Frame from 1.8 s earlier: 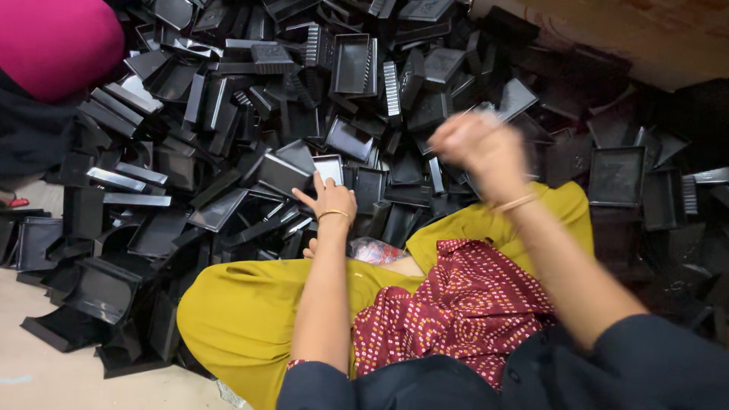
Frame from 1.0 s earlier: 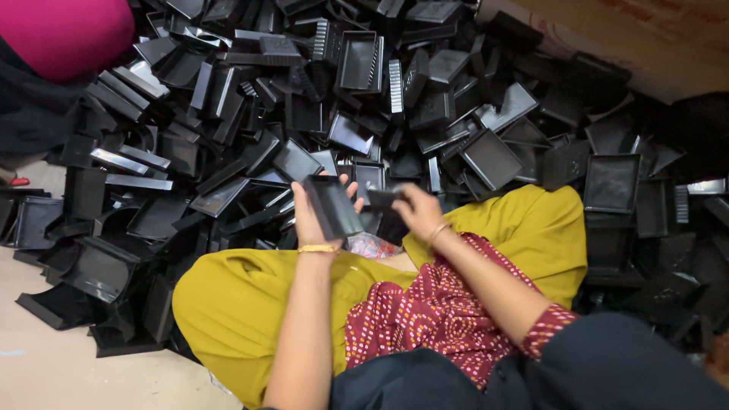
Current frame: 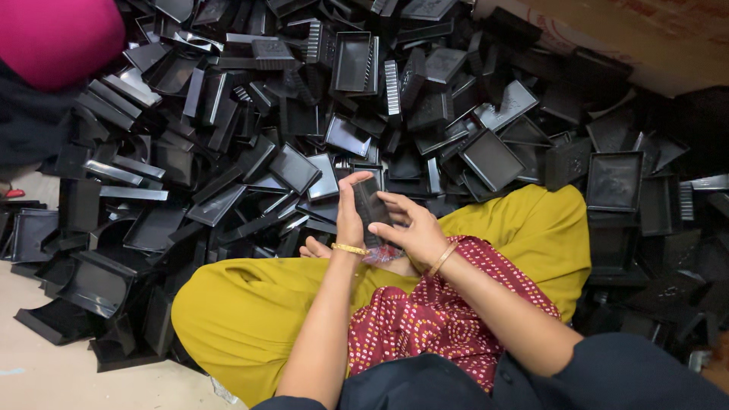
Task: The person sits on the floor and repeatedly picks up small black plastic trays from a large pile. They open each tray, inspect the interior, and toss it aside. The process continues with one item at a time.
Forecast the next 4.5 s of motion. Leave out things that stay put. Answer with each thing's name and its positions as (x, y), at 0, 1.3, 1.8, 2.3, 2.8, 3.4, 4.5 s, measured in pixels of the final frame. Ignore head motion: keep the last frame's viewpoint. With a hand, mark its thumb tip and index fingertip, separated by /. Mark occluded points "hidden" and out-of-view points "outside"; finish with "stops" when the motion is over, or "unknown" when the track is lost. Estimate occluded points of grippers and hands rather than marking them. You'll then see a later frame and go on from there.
black ribbed plastic tray: (368, 185) (368, 185) (376, 197) (421, 225) (398, 221) (440, 222) (544, 28)
black plastic cover: hidden hidden (432, 161) (449, 175) (396, 205) (380, 215) (512, 26)
left hand: (340, 182)/(365, 177) (362, 225)/(357, 219) (375, 217)/(375, 210) (392, 203)/(395, 192) (377, 173)/(385, 167) (356, 182)/(370, 167) (372, 199)/(368, 190)
right hand: (377, 230)/(381, 195) (396, 230)/(389, 227) (440, 169)/(453, 162) (442, 172)/(448, 156) (391, 216)/(393, 180) (377, 226)/(383, 190) (520, 89)/(522, 81)

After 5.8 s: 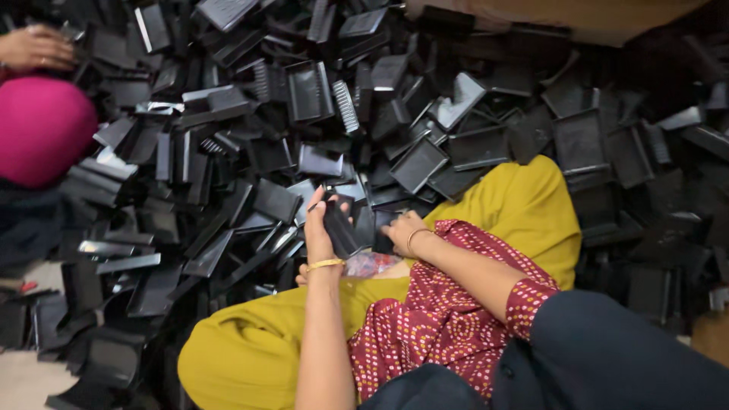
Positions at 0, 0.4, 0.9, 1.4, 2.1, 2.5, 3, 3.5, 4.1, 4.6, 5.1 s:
black plastic tray: (341, 228) (344, 225) (361, 226) (359, 218) (373, 229) hidden hidden hidden hidden hidden hidden
black plastic cover: (385, 228) (391, 232) (375, 218) (367, 211) (375, 221) hidden hidden hidden hidden hidden hidden
black plastic tray: (419, 165) (419, 165) (419, 165) (419, 165) (419, 165) (414, 173) (393, 203) (372, 226) (357, 223) (372, 236) hidden
black plastic cover: hidden hidden hidden hidden hidden hidden hidden (394, 188) (371, 219) (374, 227) hidden
left hand: (320, 204)/(323, 192) (312, 201)/(333, 193) (339, 199)/(355, 193) (331, 199)/(346, 184) (338, 195)/(342, 203) (339, 195)/(352, 191) (378, 200)/(366, 183) (334, 197)/(350, 180) (316, 202)/(343, 186) (327, 201)/(337, 211) (344, 193)/(360, 190)
right hand: (395, 252)/(385, 230) (397, 231)/(392, 225) (372, 234)/(374, 194) (368, 234)/(365, 194) (387, 224)/(388, 203) (418, 174)/(413, 151) (415, 213)/(409, 193) (410, 179)/(411, 171) (373, 256)/(371, 214) (382, 245)/(384, 222) (476, 77)/(471, 74)

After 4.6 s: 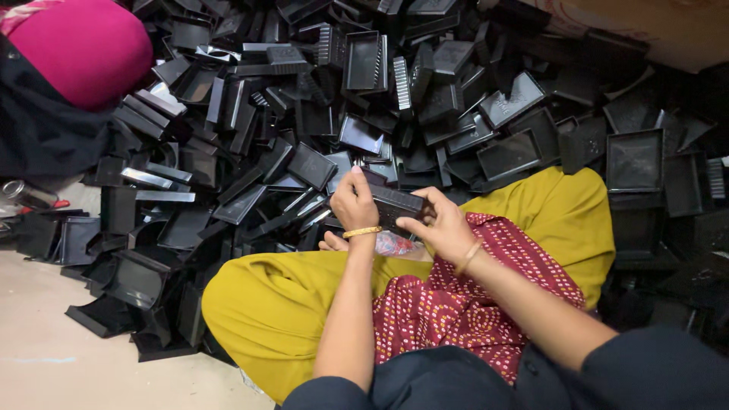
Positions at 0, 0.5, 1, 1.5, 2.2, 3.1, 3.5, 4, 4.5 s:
black plastic tray: hidden hidden (408, 179) (389, 193) (390, 191) (520, 22) hidden hidden hidden
black plastic cover: hidden hidden hidden (470, 133) (401, 188) (527, 11) hidden hidden hidden
black ribbed plastic tray: hidden hidden hidden hidden hidden hidden (389, 180) (377, 184) (402, 200)
black plastic cover: hidden hidden hidden hidden hidden hidden hidden (481, 137) (438, 178)
left hand: (356, 168)/(363, 182) (372, 167)/(388, 168) (417, 182)/(399, 155) (378, 168)/(374, 158) (361, 168)/(383, 157) (374, 166)/(378, 162) (392, 176)/(379, 163) (385, 182)/(366, 165) (400, 182)/(392, 168)
right hand: (403, 223)/(408, 201) (539, 63)/(534, 59) (440, 174)/(440, 166) (464, 158)/(463, 143) (399, 223)/(410, 179) (545, 58)/(530, 71) (441, 119)/(449, 98) (484, 152)/(471, 129) (447, 193)/(446, 174)

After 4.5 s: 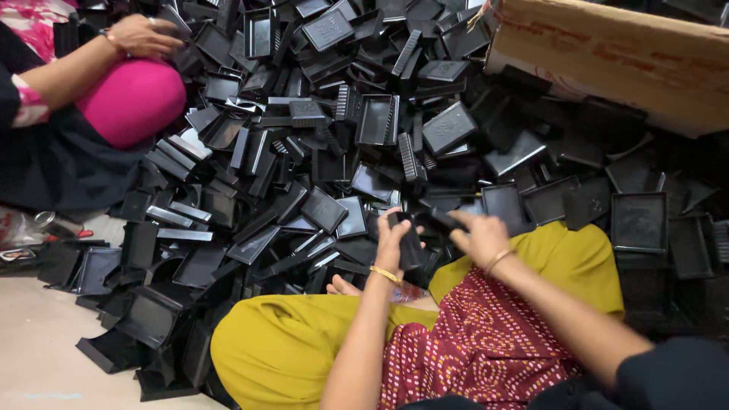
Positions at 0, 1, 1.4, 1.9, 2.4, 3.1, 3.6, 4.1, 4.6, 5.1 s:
black ribbed plastic tray: (406, 240) (403, 235) (411, 245) (424, 214) hidden hidden hidden hidden hidden hidden
black plastic cover: (442, 220) (411, 231) (418, 243) (432, 208) hidden hidden hidden hidden hidden hidden
black plastic tray: hidden hidden hidden hidden (439, 207) (415, 246) (405, 246) (400, 251) hidden hidden
black plastic cover: hidden hidden hidden hidden hidden (447, 228) (415, 245) (404, 242) hidden hidden
left hand: (404, 223)/(397, 209) (384, 210)/(405, 200) (391, 212)/(406, 212) (380, 206)/(389, 211) (392, 215)/(394, 211) (400, 219)/(409, 211) (383, 212)/(399, 204) (374, 210)/(374, 223) (410, 187)/(395, 151) (399, 221)/(400, 214)
right hand: (450, 235)/(449, 217) (416, 256)/(418, 222) (422, 257)/(413, 243) (454, 218)/(459, 209) (450, 209)/(454, 197) (446, 235)/(455, 218) (409, 261)/(414, 218) (410, 262)/(416, 248) (487, 183)/(488, 164) (465, 257)/(467, 234)

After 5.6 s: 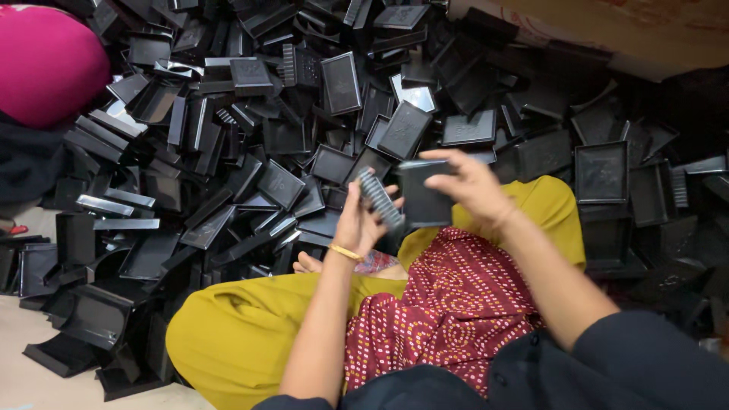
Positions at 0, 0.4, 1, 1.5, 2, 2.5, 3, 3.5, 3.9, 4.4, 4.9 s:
black ribbed plastic tray: (379, 199) (373, 212) (381, 209) (373, 219) hidden hidden hidden hidden hidden hidden hidden
black plastic cover: (426, 192) (403, 202) (390, 206) (375, 230) hidden hidden hidden hidden hidden hidden hidden
black ribbed plastic tray: hidden (369, 169) (369, 169) (369, 169) (368, 169) (355, 191) (380, 213) (362, 216) (509, 45) hidden hidden
black plastic cover: hidden hidden hidden hidden hidden (413, 165) (389, 210) (366, 225) (517, 37) hidden hidden
black plastic tray: hidden hidden hidden hidden hidden hidden hidden hidden hidden (378, 177) (350, 204)
left hand: (359, 187)/(372, 173) (347, 183)/(376, 174) (357, 186)/(381, 176) (330, 182)/(350, 196) (399, 178)/(389, 172) (326, 185)/(340, 168) (360, 184)/(382, 169) (328, 183)/(343, 191) (326, 178)/(334, 171) (341, 191)/(361, 190) (316, 187)/(325, 175)
right hand: (431, 190)/(432, 162) (396, 229)/(404, 200) (386, 233)/(385, 202) (384, 239)/(391, 217) (450, 154)/(444, 142) (414, 183)/(425, 173) (380, 207)/(388, 177) (373, 245)/(379, 220) (509, 95)/(507, 97) (400, 177)/(400, 157) (431, 191)/(420, 168)

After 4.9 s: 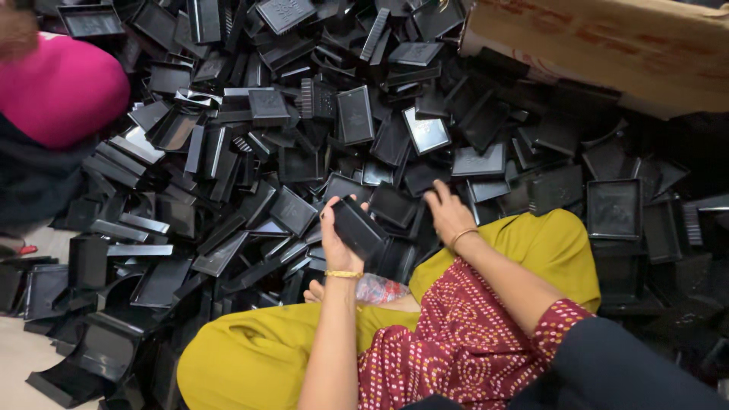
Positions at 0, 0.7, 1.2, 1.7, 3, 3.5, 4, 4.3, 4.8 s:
black plastic tray: (359, 228) (364, 233) (382, 251) (525, 101) hidden hidden hidden hidden hidden
black plastic cover: (427, 182) (391, 228) (386, 243) (532, 95) hidden hidden hidden hidden hidden
black ribbed plastic tray: hidden hidden hidden hidden (365, 248) (363, 236) (381, 245) (385, 240) (393, 256)
black plastic cover: hidden hidden hidden hidden hidden (422, 237) (399, 242) (401, 236) (400, 254)
left hand: (325, 211)/(335, 199) (327, 208)/(352, 193) (353, 202)/(351, 217) (330, 202)/(340, 200) (350, 204)/(339, 194) (339, 208)/(352, 201) (354, 209)/(383, 206) (357, 209)/(386, 202) (363, 212)/(380, 221)
right hand: (438, 215)/(428, 192) (392, 254)/(400, 216) (388, 255)/(383, 246) (557, 108)/(539, 100) (382, 254)/(375, 240) (430, 217)/(433, 205) (396, 254)/(405, 230) (401, 245)/(413, 210) (397, 253)/(388, 244)

